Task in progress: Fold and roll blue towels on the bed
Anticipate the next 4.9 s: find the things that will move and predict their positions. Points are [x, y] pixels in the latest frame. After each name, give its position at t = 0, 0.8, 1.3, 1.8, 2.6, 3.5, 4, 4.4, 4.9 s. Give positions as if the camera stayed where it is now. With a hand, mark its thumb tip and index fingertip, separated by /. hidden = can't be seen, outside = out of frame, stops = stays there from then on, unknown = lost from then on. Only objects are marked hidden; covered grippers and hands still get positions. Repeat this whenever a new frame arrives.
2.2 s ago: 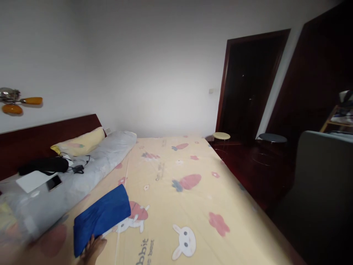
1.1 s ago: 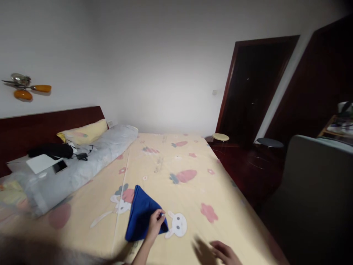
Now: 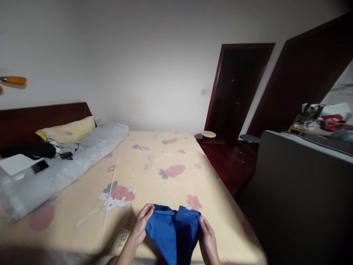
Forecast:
blue towel: [174, 232] [175, 231] [173, 215] [169, 201] [164, 179] [167, 213] [167, 221] stops
left hand: [156, 209]/[155, 210] [119, 202]/[120, 203] [114, 193]/[114, 196] [111, 182]/[109, 187] [113, 166]/[113, 167] [103, 239]/[110, 234] [94, 251]/[103, 247] [134, 230]/[141, 214] [142, 238]/[142, 224]
right hand: [197, 219]/[194, 220] [237, 206]/[233, 204] [238, 200]/[236, 198] [237, 186]/[236, 187] [213, 162]/[213, 162] [228, 240]/[226, 239] [236, 254]/[232, 248] [196, 232]/[192, 219] [187, 242]/[186, 227]

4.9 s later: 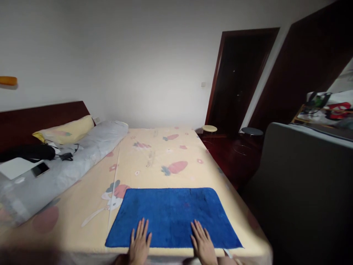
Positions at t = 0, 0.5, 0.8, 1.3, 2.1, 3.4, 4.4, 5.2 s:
left hand: [149, 236]/[148, 222] [116, 247]/[119, 232] [148, 225]/[148, 215] [167, 228]/[167, 226] [147, 225]/[151, 213] [164, 210]/[167, 200] [162, 207]/[161, 194] [159, 200]/[161, 188]
right hand: [193, 238]/[192, 223] [231, 246]/[228, 234] [196, 223]/[194, 220] [183, 227]/[181, 224] [187, 221]/[185, 214] [178, 208]/[176, 202] [176, 205]/[173, 195] [180, 200]/[175, 190]

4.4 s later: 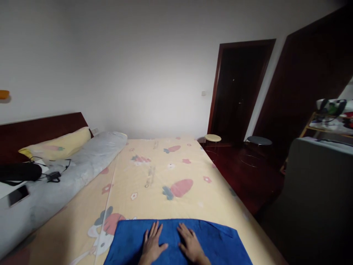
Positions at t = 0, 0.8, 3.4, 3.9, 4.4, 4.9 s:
blue towel: [175, 247] [175, 247] [175, 246] [174, 241] [173, 244] [165, 227]
left hand: [162, 247]/[161, 226] [159, 237]/[162, 218] [171, 223]/[173, 217] [169, 218]/[172, 215] [156, 195]/[155, 199] [124, 201]/[127, 192]
right hand: [181, 245]/[177, 229] [185, 236]/[178, 221] unknown

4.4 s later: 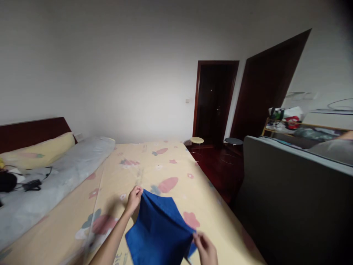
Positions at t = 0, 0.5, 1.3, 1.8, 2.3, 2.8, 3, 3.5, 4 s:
blue towel: [160, 230] [151, 212] [153, 222] [156, 211] [155, 198] [159, 241] [160, 247] stops
left hand: [144, 188]/[143, 193] [117, 189]/[118, 184] [114, 201]/[111, 201] [125, 189]/[120, 189] [125, 213]/[126, 213] outside outside outside/[161, 258] outside

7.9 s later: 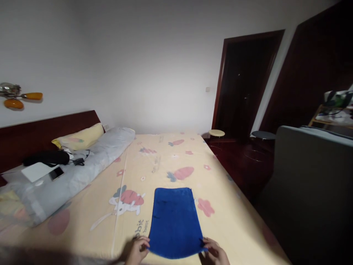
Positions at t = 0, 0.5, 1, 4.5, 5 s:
left hand: [148, 249]/[149, 249] [149, 248]/[147, 249] [147, 244]/[150, 244] [149, 255]/[158, 246] [146, 255]/[154, 248]
right hand: [205, 247]/[203, 248] [205, 250]/[206, 254] [203, 247]/[203, 246] [204, 250]/[197, 244] unknown

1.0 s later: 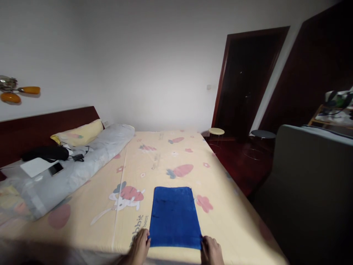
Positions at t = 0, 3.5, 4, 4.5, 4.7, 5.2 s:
left hand: [146, 238]/[150, 238] [149, 248]/[157, 240] [145, 249]/[154, 242] [146, 246]/[150, 241] unknown

